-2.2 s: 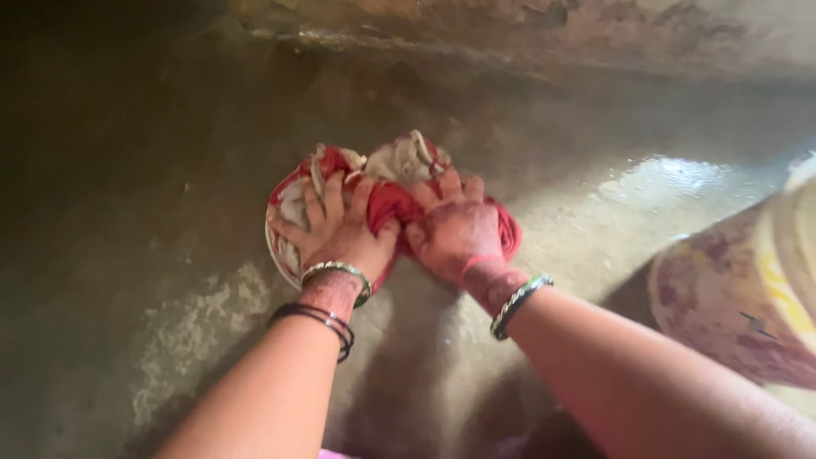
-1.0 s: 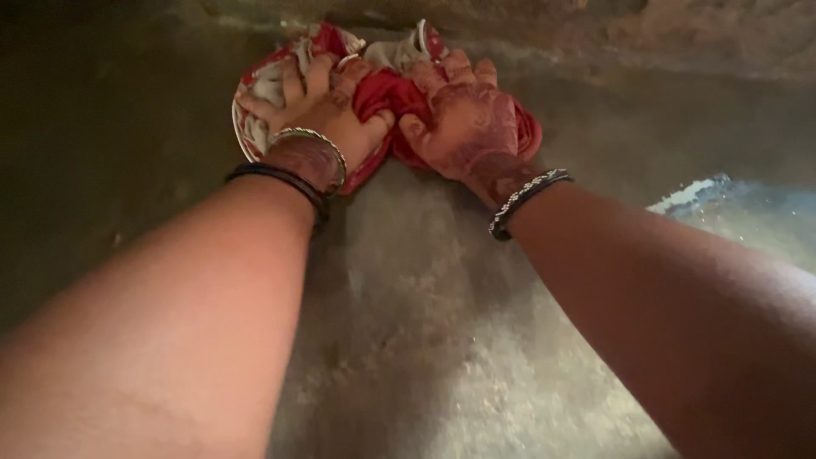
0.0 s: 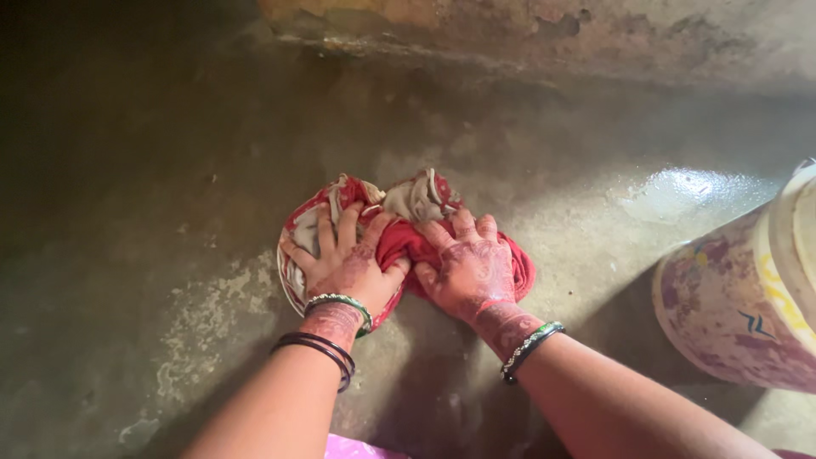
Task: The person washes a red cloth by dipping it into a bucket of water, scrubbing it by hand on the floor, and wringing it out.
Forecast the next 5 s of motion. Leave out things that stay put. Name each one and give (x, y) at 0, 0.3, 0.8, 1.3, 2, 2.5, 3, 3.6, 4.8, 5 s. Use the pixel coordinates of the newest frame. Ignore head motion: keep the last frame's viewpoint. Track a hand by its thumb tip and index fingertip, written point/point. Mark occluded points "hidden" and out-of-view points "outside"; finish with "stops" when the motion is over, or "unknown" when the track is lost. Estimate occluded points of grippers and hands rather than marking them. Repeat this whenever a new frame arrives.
red and white cloth: (403, 245) (404, 226) (390, 99) (389, 76) (406, 240) (398, 151) (392, 88) (391, 218) (378, 75) (381, 75)
left hand: (405, 269)/(382, 217) (405, 250)/(385, 197) (392, 123)/(374, 74) (389, 92)/(371, 53) (397, 266)/(387, 209) (392, 174)/(388, 123) (394, 106)/(375, 67) (392, 243)/(374, 191) (380, 88)/(353, 47) (381, 89)/(358, 50)
right hand: (422, 272)/(423, 226) (425, 255)/(421, 206) (406, 126)/(407, 82) (402, 96)/(410, 61) (421, 271)/(416, 223) (412, 180)/(416, 136) (403, 113)/(410, 70) (406, 252)/(410, 208) (391, 93)/(399, 49) (395, 98)/(404, 63)

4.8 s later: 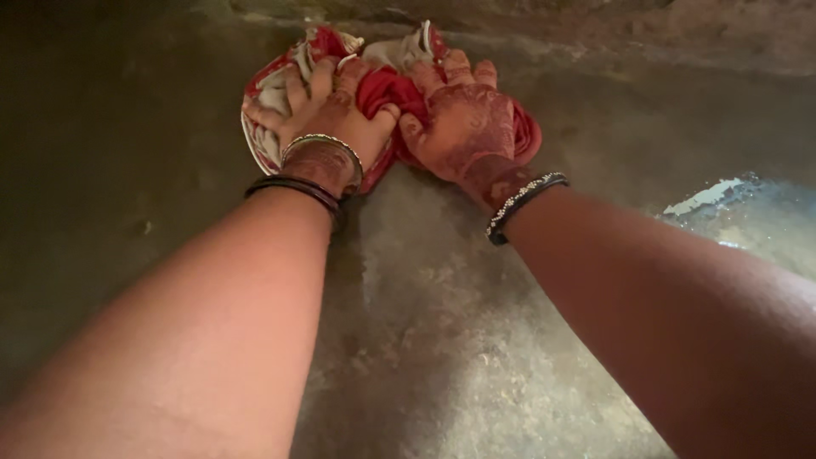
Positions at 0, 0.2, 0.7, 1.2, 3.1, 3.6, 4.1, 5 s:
red and white cloth: (389, 96) (393, 96) (435, 267) outside hidden hidden hidden hidden
left hand: (392, 113)/(355, 58) (393, 116)/(363, 61) (425, 297)/(398, 219) outside unknown
right hand: (407, 120)/(419, 61) (412, 128)/(425, 80) (457, 313)/(461, 241) outside unknown

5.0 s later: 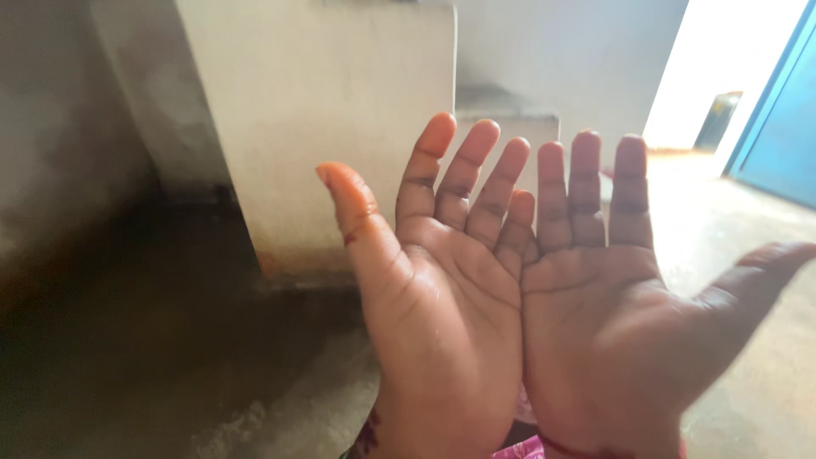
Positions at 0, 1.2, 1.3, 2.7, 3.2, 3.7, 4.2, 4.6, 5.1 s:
red and white cloth: hidden hidden hidden (541, 361) (543, 367) (542, 327) (558, 316) (560, 304) (541, 331)
left hand: (323, 182)/(451, 124) (573, 395)/(577, 387) (583, 391)/(592, 390) (537, 358)/(526, 345) (523, 361)/(526, 347) (534, 310)/(529, 300) (554, 306)/(539, 286) (607, 311)/(549, 266) (548, 282)/(535, 288)
right hand: (799, 249)/(625, 137) (536, 332)/(547, 334) (528, 328)/(550, 324) (530, 325)/(536, 338) (530, 322)/(536, 340) (568, 289)/(524, 302) (566, 294)/(534, 291) (575, 285)/(537, 279) (558, 295)/(550, 292)

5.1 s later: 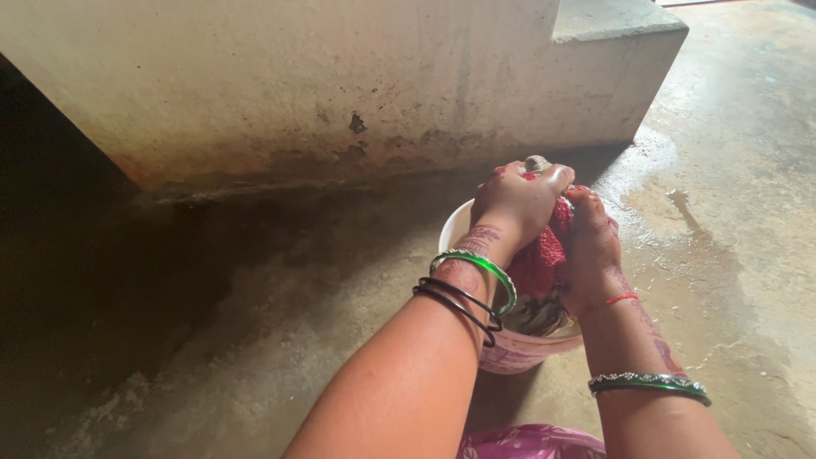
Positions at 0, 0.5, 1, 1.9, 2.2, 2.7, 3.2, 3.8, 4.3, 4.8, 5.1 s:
red and white cloth: (546, 245) (544, 240) (538, 214) (541, 212) (541, 196) (532, 189) (534, 187) (535, 191) (535, 177) (296, 238) (242, 343)
left hand: (567, 172)/(541, 178) (581, 154)/(573, 174) (482, 180)/(543, 201) (481, 211)/(521, 206) (464, 190)/(549, 205) (489, 232)/(523, 254) (485, 204)/(520, 200) (502, 240)/(529, 250) (486, 219)/(501, 217) (258, 232)/(256, 237) (206, 329)/(177, 322)
right hand: (579, 192)/(564, 185) (590, 192)/(561, 185) (609, 178)/(582, 168) (622, 193)/(569, 157) (605, 173)/(588, 160) (563, 175)/(571, 161) (583, 179)/(577, 164) (584, 182)/(601, 170) (591, 164)/(601, 154) (338, 222)/(339, 209) (271, 324)/(297, 316)

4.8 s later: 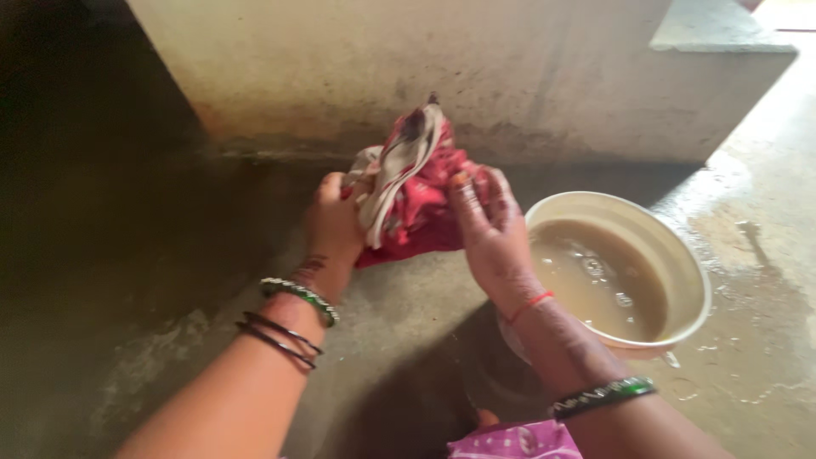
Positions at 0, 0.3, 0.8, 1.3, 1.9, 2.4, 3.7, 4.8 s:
red and white cloth: (411, 191) (333, 289) (321, 278) (321, 229) (319, 210) (314, 287) (324, 206) (359, 277)
left hand: (367, 182)/(360, 188) (301, 270)/(271, 261) (323, 294)/(322, 262) (316, 236)/(318, 206) (319, 222)/(318, 193) (319, 307)/(312, 271) (320, 211)/(324, 187) (352, 282)/(360, 249)
right hand: (471, 177)/(469, 165) (367, 274)/(388, 270) (319, 297)/(337, 262) (317, 236)/(329, 207) (314, 231)/(333, 191) (312, 335)/(329, 270) (319, 235)/(336, 189) (347, 323)/(372, 257)

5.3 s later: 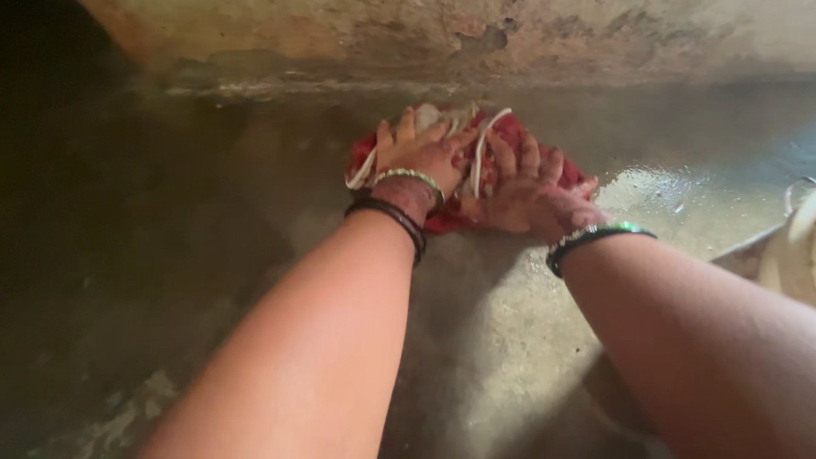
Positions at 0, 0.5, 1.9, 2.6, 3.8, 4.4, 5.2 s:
red and white cloth: (467, 166) (463, 179) (461, 186) (450, 217) (398, 318) (367, 155) (370, 267)
left hand: (463, 163)/(475, 129) (457, 184)/(468, 147) (455, 205)/(465, 168) (449, 241)/(445, 201) (405, 358)/(393, 295) (373, 174)/(360, 128) (379, 303)/(361, 243)
right hand: (453, 212)/(487, 137) (453, 227)/(486, 152) (456, 228)/(473, 163) (450, 259)/(461, 195) (386, 397)/(417, 276) (364, 210)/(377, 137) (370, 330)/(383, 249)

